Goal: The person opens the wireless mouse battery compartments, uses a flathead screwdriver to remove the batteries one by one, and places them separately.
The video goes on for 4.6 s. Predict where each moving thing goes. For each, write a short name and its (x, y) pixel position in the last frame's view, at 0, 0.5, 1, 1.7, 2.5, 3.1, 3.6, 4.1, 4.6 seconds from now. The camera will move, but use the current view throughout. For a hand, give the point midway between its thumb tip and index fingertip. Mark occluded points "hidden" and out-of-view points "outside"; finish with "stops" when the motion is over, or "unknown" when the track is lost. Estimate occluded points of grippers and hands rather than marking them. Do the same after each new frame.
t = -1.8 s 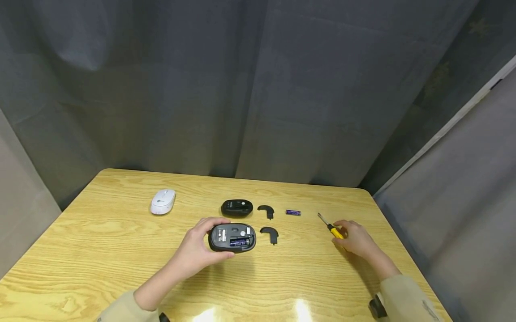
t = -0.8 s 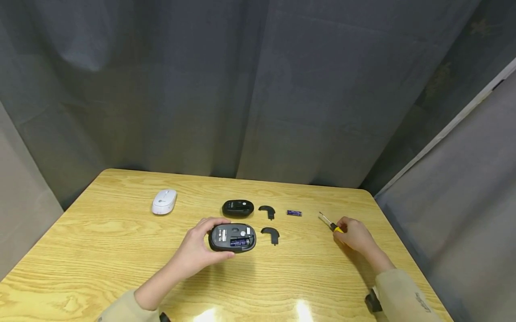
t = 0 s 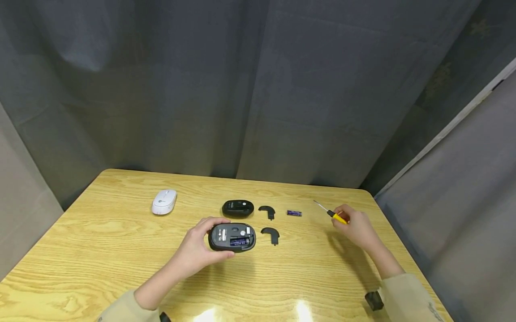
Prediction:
yellow-handled flathead screwdriver: (331, 214) (327, 207) (317, 205) (302, 215) (285, 234) (280, 240) (277, 243) (275, 247) (274, 246)
right hand: (339, 216) (335, 209) (325, 207) (309, 217) (293, 234) (288, 240) (286, 242) (284, 246) (283, 245)

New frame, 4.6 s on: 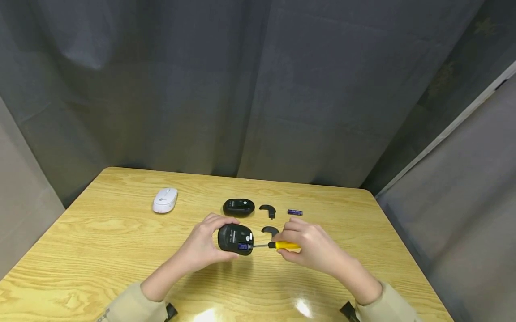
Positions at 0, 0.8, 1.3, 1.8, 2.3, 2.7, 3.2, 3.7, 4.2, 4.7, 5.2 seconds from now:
black wireless mouse: (235, 239) (234, 232) (236, 228) (237, 227) (235, 227) (235, 227) (233, 229) stops
yellow-handled flathead screwdriver: (274, 245) (281, 237) (278, 234) (278, 231) (283, 226) (296, 217) (312, 206) (322, 204) (324, 208) (327, 211) (329, 219)
purple AA battery: (244, 246) (240, 236) (240, 231) (242, 229) (241, 229) (240, 230) (239, 232) stops
left hand: (247, 238) (242, 229) (242, 224) (244, 223) (243, 223) (242, 225) (240, 226) stops
right hand: (283, 244) (287, 237) (283, 234) (284, 231) (289, 227) (302, 219) (317, 208) (327, 206) (329, 209) (332, 212) (334, 219)

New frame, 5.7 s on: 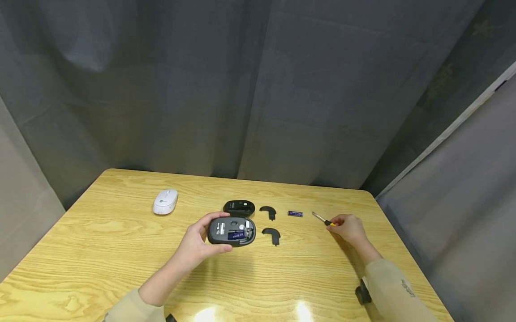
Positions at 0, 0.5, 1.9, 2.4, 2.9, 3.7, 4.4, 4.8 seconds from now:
black wireless mouse: (231, 231) (231, 231) (232, 232) (234, 232) (236, 233) (239, 236) (243, 240) (245, 240)
purple AA battery: (237, 235) (237, 235) (239, 235) (240, 235) (244, 237) (247, 240) (251, 244) (253, 245)
right hand: (335, 224) (334, 222) (330, 199) (323, 196) (310, 204) (275, 228) (266, 241) (267, 243)

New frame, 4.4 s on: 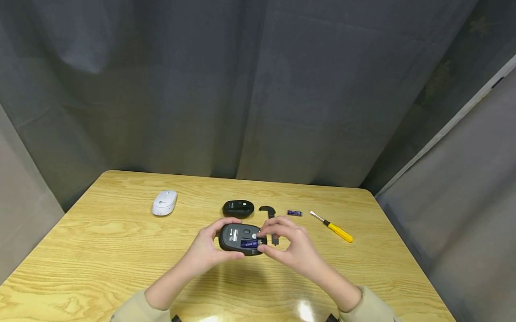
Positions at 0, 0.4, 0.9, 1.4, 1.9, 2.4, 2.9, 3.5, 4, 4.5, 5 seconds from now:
black wireless mouse: (243, 240) (244, 240) (243, 237) (239, 228) (240, 223) (241, 222) (242, 225) (242, 229) stops
purple AA battery: (251, 243) (252, 244) (253, 240) (269, 225) (283, 222) (291, 224) (295, 226) stops
left hand: (251, 236) (252, 236) (251, 232) (247, 225) (247, 221) (250, 220) (251, 224) (250, 228) (247, 228) (247, 227) (245, 220)
right hand: (265, 240) (266, 243) (270, 237) (286, 224) (299, 221) (305, 222) (308, 223) (308, 226) (310, 230) (310, 230) (310, 222)

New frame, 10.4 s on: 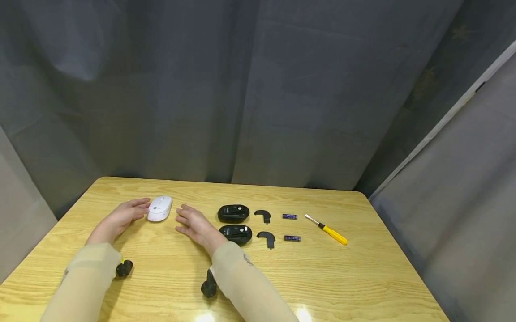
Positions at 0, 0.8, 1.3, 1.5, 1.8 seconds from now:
white wireless mouse: (160, 208) (166, 211) (166, 209) (168, 207) (170, 201)
left hand: (161, 202) (169, 206) (171, 205) (171, 202) (173, 198)

